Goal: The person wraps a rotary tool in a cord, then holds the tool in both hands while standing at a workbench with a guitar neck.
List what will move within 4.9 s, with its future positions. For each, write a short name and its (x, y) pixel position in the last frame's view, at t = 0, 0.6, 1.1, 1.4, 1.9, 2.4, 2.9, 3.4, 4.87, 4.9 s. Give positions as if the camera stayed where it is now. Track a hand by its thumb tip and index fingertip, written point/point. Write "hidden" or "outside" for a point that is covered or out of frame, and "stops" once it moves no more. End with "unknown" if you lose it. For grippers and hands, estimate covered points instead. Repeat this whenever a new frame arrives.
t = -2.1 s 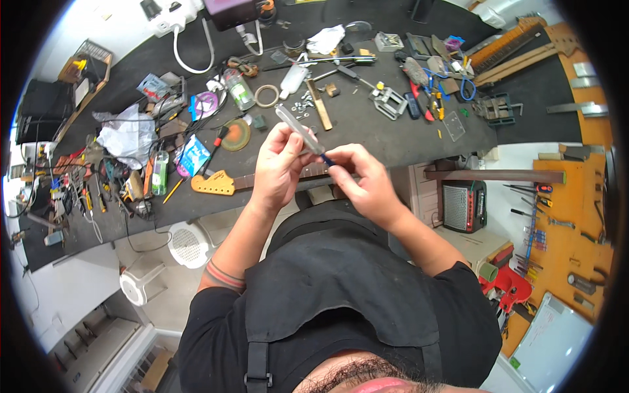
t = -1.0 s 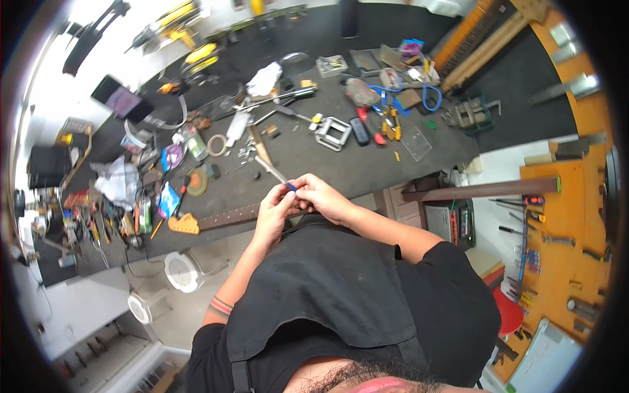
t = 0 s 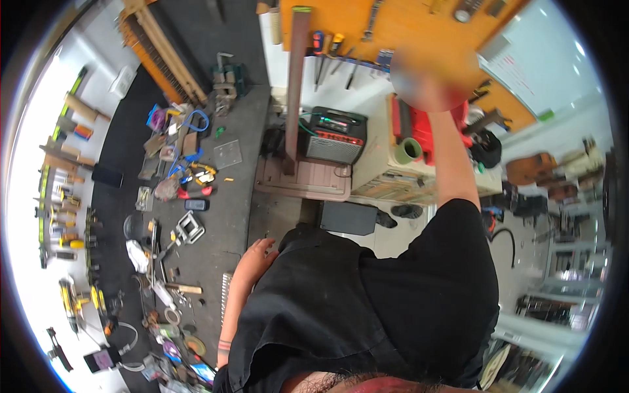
left hand: (275, 254)/(272, 242) (288, 242)/(280, 234) (278, 263)/(268, 256) (243, 318)/(218, 314) (240, 324)/(229, 319) (240, 311)/(229, 306) (216, 360)/(212, 362) (196, 336)/(186, 337) (200, 317)/(198, 317) (199, 316)/(197, 316)
right hand: (417, 77)/(414, 74) (414, 57)/(416, 50) (273, 202)/(269, 204) (255, 215)/(248, 212) (265, 208)/(252, 193) stops

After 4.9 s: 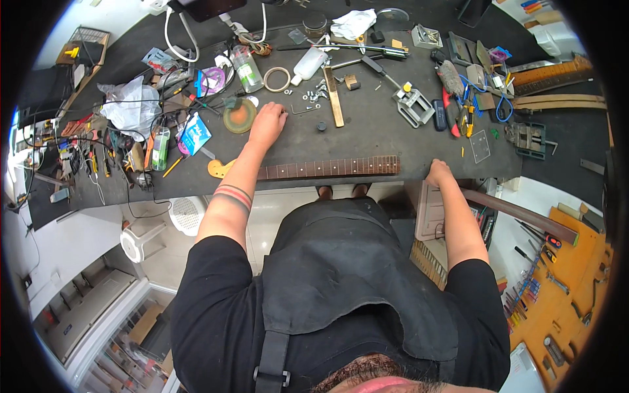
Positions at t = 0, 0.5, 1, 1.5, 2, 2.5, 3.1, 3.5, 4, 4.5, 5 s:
silver clamp with black handle: (414, 103) (414, 103) (414, 103) (414, 103) (414, 103) (411, 104) (410, 109) (462, 170) (426, 221) (423, 221) (430, 221)
left hand: (285, 115)/(283, 112) (304, 103)/(301, 102) (298, 104)/(296, 101) (316, 159)/(316, 141) (321, 179)/(326, 158) (339, 174)/(343, 154) (338, 174)/(341, 154) (329, 160)/(332, 143) (372, 140)/(378, 132) (383, 151)/(380, 140) (393, 152)/(375, 143)
right hand: (426, 183)/(435, 165) (424, 182)/(432, 166) (424, 178)/(429, 165) (419, 177)/(423, 166) (503, 139)/(513, 140) (413, 115)/(420, 93) (396, 116)/(408, 96) (455, 162)/(453, 146) (417, 218)/(427, 222) (414, 217)/(423, 215) (456, 177)/(459, 173)

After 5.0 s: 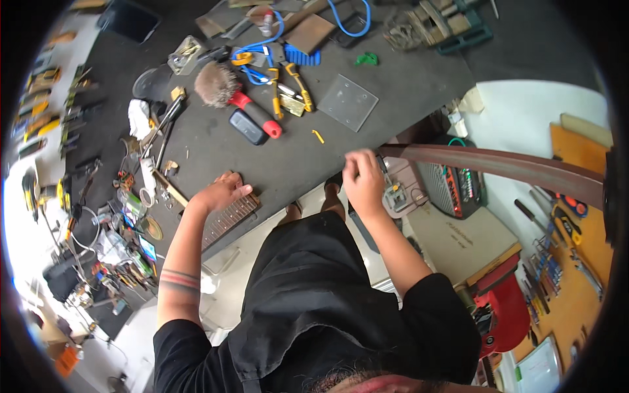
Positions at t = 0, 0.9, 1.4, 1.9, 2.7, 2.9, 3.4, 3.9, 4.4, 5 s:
yellow and black pliers: (290, 88) (305, 112) (261, 90) hidden hidden hidden hidden hidden hidden hidden
red-handled dusting brush: (236, 97) (236, 97) (236, 97) (236, 97) (236, 97) (244, 92) (264, 148) (401, 194) hidden hidden
small black oblong case: (249, 127) (249, 127) (249, 127) (249, 127) (249, 127) (249, 127) (254, 127) (259, 128) (261, 134) (355, 98)
left hand: (249, 189)/(237, 188) (240, 175)/(240, 166) (272, 113)/(272, 106) (255, 147)/(255, 138) (270, 174)/(269, 168) (270, 187)/(268, 181) (244, 167)/(243, 152) (258, 133)/(254, 107) (269, 137)/(257, 119) (291, 189)/(302, 173)
right hand: (349, 161)/(350, 155) (300, 116)/(297, 110) (261, 128)/(265, 79) unknown

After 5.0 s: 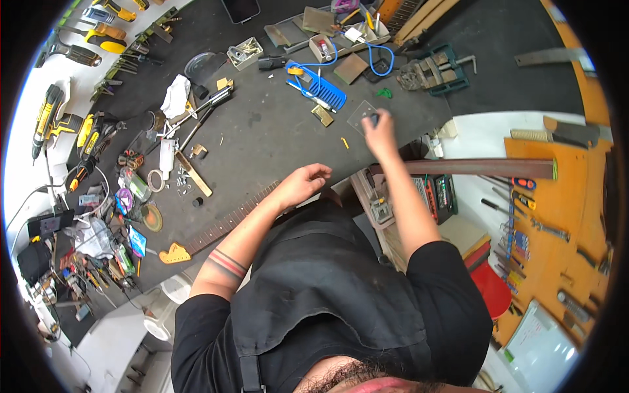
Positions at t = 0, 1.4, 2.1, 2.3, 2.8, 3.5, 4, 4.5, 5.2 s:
small black oblong case: (374, 120) (408, 108) stops
blue wide-tooth comb: (323, 90) (323, 90) (323, 90) (319, 78) (324, 95) (373, 29) hidden hidden hidden
blue and silver pen: (309, 94) (284, 131) hidden hidden hidden hidden hidden hidden hidden
left hand: (321, 182)/(328, 171) (241, 130)/(257, 111) (308, 151)/(307, 146) (306, 160)/(305, 156) (314, 166)/(313, 162) (312, 159)/(311, 157) (305, 161)/(304, 157) (308, 162)/(305, 157) (524, 313)/(539, 311)
right hand: (365, 120)/(377, 113) (299, 137)/(299, 133) unknown

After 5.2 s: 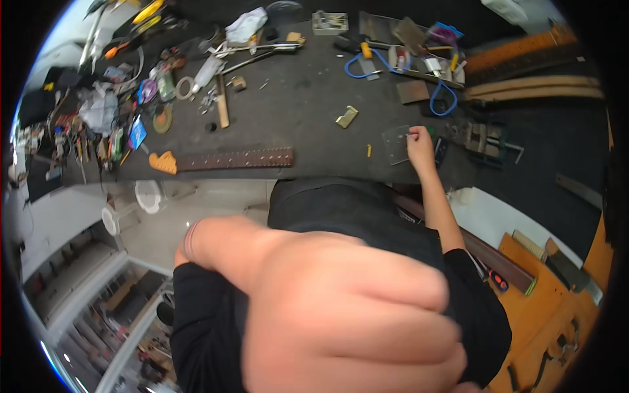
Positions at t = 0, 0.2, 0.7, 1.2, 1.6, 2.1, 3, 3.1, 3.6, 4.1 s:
small black oblong case: (440, 150) (439, 141) stops
small brass plate: (346, 117) (346, 117) (346, 117) (346, 117) (346, 117) (346, 117) (324, 125) (322, 122) (319, 124) (324, 129)
small green plastic piece: (431, 132) (431, 132) (431, 132) (400, 139) (370, 147) (337, 151) (310, 135) (315, 132) (305, 134) hidden
left hand: (444, 383)/(457, 388) (398, 319)/(420, 304) (317, 167)/(322, 165) (319, 174)/(320, 170) (346, 170)/(345, 159) (336, 158)/(329, 155) (323, 131)/(323, 131) (330, 133)/(327, 128) (323, 132)/(321, 130) (327, 138)/(329, 137)
right hand: (409, 132)/(412, 128) (429, 145)/(441, 138) (429, 144)/(440, 135) (425, 129)/(426, 125) (370, 146)/(368, 141) (342, 141)/(342, 137) (328, 142)/(324, 113) (327, 144)/(323, 115) (357, 168)/(358, 151) (356, 163)/(359, 150)

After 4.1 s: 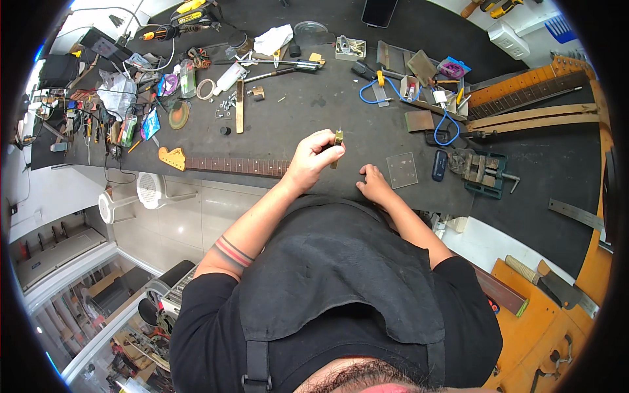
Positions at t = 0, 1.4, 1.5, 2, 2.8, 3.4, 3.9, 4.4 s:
small brass plate: (338, 142) outside outside outside hidden hidden hidden hidden
wooden wire brush: (240, 107) (240, 107) (240, 107) (240, 107) (240, 107) (240, 107) (250, 96) (258, 92)
left hand: (340, 151)/(341, 151) (298, 170)/(302, 170) (298, 169)/(301, 169) (306, 175)/(308, 167) (280, 138)/(290, 144) (247, 142)/(240, 132) (240, 129)/(236, 120) (236, 102)/(233, 92)
right hand: (358, 184)/(363, 172) outside outside outside (283, 149)/(280, 143) (270, 132)/(272, 131) (253, 113)/(268, 107) (267, 111)/(280, 108)

